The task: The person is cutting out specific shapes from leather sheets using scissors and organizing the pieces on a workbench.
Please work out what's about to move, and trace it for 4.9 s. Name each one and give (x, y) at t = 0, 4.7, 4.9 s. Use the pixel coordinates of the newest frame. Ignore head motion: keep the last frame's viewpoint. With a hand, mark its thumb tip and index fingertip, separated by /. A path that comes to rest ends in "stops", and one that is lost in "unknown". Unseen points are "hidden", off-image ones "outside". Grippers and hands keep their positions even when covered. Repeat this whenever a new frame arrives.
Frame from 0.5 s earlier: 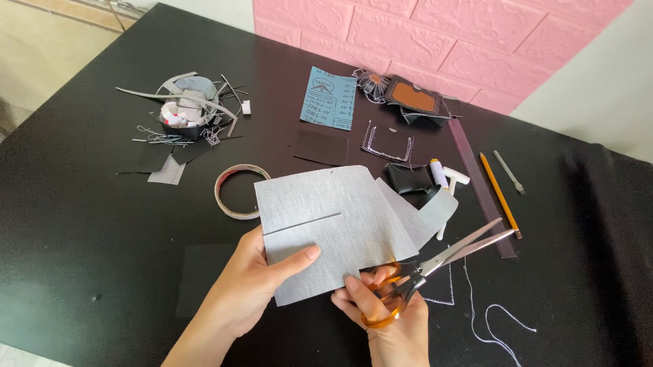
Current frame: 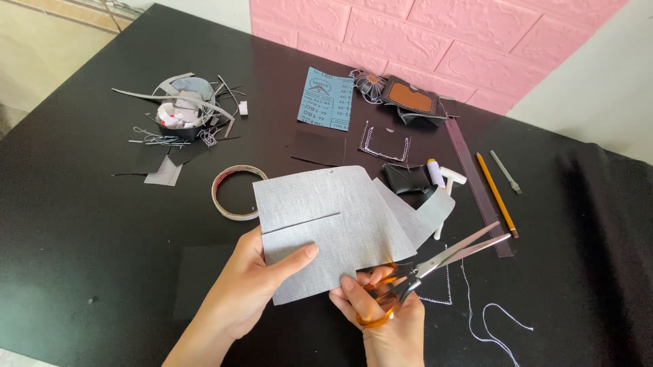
orange-handled scissors: (420, 271) (355, 333) (353, 329)
large grey leather sheet: (354, 214) (343, 222) (342, 222)
small grey leather rectangle: (307, 259) (290, 279) (289, 279)
left hand: (314, 248)/(320, 230) (295, 266)/(299, 237) (293, 266)/(298, 236)
right hand: (347, 280)/(367, 278) outside (337, 361)/outside

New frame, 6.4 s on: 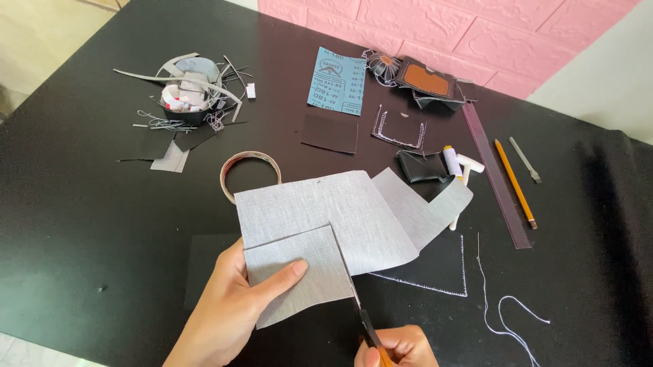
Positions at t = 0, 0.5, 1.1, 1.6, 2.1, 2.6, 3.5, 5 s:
orange-handled scissors: (363, 315) (418, 323) (387, 266) (382, 265) (377, 265) (377, 266) (385, 270) (378, 268)
large grey leather sheet: (355, 216) (354, 217) (345, 222) (345, 224) (345, 225) (344, 225) (343, 231) (342, 232)
small grey leather rectangle: (298, 275) (281, 268) (268, 275) (269, 281) (271, 284) (270, 284) (271, 286) (279, 287)
left hand: (302, 264)/(307, 229) (286, 262)/(294, 229) (275, 259)/(286, 217) (275, 268)/(288, 228) (275, 267)/(290, 233) (275, 271)/(295, 247) (276, 273)/(300, 253) (282, 275)/(307, 251)
right hand: (352, 355)/outside (429, 346)/(450, 352) (418, 267)/(433, 307) (414, 274)/(408, 310) (412, 274)/(401, 309) (409, 276)/(395, 309) (411, 291)/(404, 307) (403, 287)/(388, 303)

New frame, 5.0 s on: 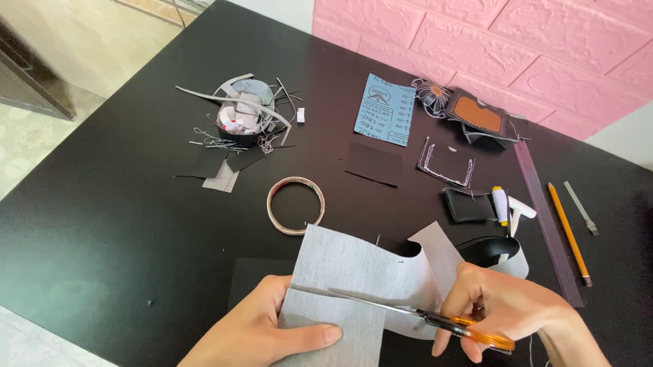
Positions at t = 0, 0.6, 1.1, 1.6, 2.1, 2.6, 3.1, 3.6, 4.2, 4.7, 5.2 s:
orange-handled scissors: (426, 316) (424, 315) (422, 315) (419, 316) (418, 317) (413, 316) (411, 316) (408, 316) (399, 316) (398, 317) (394, 315)
left hand: (340, 322)/(359, 293) (339, 325)/(361, 296) (338, 324)/(356, 291) (343, 324)/(364, 291) (344, 329)/(365, 299) (343, 326)/(357, 287) (350, 331)/(369, 295) (350, 330)/(368, 294) (350, 336)/(370, 303) (354, 340)/(374, 303) (345, 339)/(351, 294)
right hand: (455, 343)/(436, 356) (450, 346)/(431, 354) (448, 339)/(433, 355) (439, 348)/(424, 356) (446, 355)/(427, 355) (438, 356)/(421, 353) (433, 349)/(420, 356) (428, 340)/(418, 354) (428, 338)/(413, 355) (422, 340)/(411, 354) (415, 340)/(403, 355)

